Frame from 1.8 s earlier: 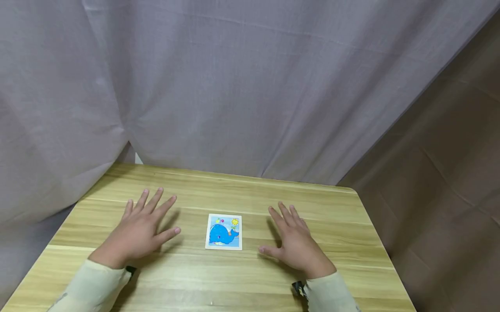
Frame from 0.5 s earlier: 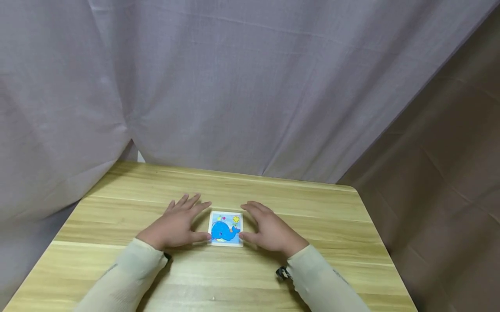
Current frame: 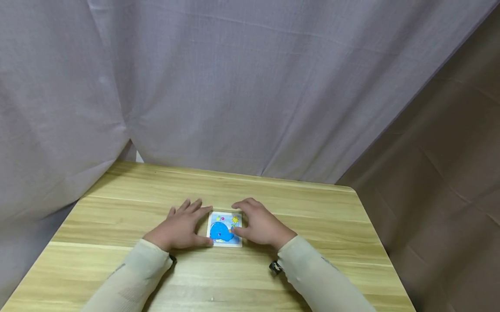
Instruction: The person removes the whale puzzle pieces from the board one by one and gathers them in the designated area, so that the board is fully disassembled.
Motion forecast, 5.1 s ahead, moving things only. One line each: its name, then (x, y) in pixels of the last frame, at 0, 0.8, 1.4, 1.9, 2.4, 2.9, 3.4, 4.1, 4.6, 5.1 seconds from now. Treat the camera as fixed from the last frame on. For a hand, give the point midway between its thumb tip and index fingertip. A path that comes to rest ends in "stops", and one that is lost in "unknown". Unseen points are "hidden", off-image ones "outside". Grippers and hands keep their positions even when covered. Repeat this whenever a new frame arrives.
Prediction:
right hand: (240, 217) (229, 217) (224, 219) (224, 217) (224, 218) (225, 218) (223, 217) stops

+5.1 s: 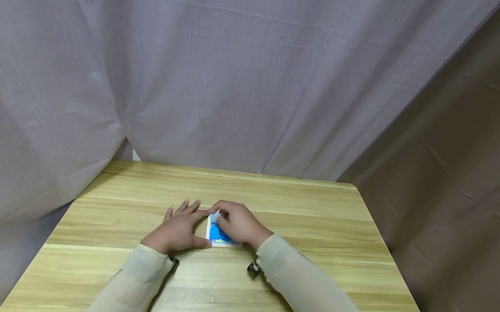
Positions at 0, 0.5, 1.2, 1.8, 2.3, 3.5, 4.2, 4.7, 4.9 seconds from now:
light blue corner puzzle piece: (215, 218) (227, 212) (254, 207) (261, 208) stops
right hand: (223, 214) (235, 207) (262, 203) (269, 204) (269, 203) (268, 203) (261, 199) (247, 208) (243, 213)

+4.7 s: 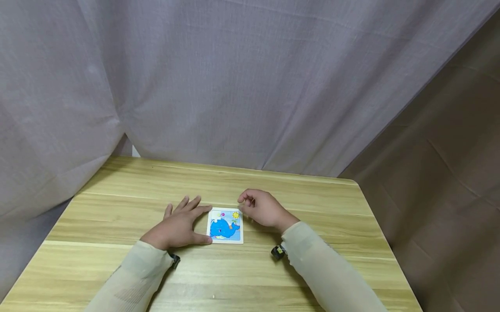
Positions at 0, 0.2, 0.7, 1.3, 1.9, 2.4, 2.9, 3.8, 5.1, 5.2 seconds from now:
puzzle piece with pink balloon: (225, 215) (225, 215) (225, 215) (225, 215) (225, 215) (225, 215) (225, 213) (225, 213) (261, 199) (264, 199)
right hand: (248, 205) (244, 210) (236, 213) (231, 214) (232, 217) (232, 216) (233, 215) (233, 210) (272, 196) (275, 196)

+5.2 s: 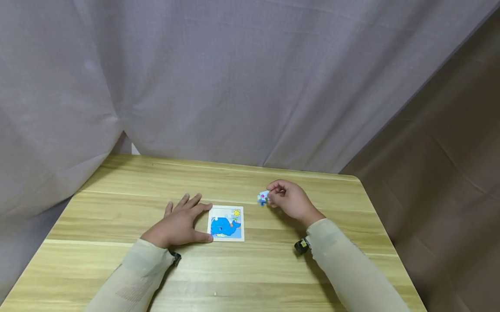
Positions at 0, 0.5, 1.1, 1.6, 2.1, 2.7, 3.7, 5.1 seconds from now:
puzzle piece with pink balloon: (265, 196) (275, 193) (276, 197) stops
right hand: (276, 193) (286, 190) (287, 193) (287, 194) (286, 195) (287, 195) (288, 196) (278, 192)

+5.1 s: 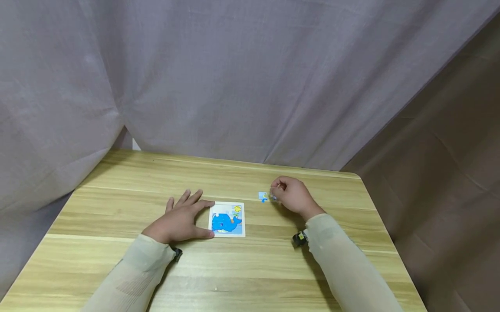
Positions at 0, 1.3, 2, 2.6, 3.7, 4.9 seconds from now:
right hand: (279, 189) (246, 210) stops

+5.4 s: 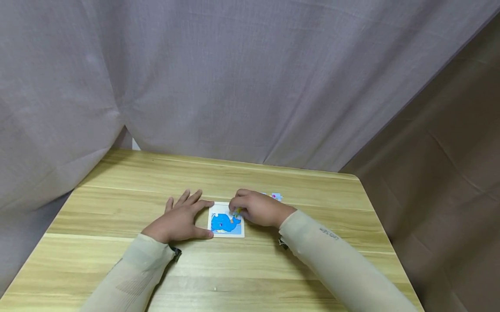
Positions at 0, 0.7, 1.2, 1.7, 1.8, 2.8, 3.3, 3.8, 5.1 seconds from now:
puzzle piece with yellow sun: (237, 211) (243, 207) (252, 199) (270, 188) (275, 187) (293, 191) (295, 195) stops
right hand: (244, 211) (254, 204) (262, 196) (281, 185) (285, 183) (303, 187) stops

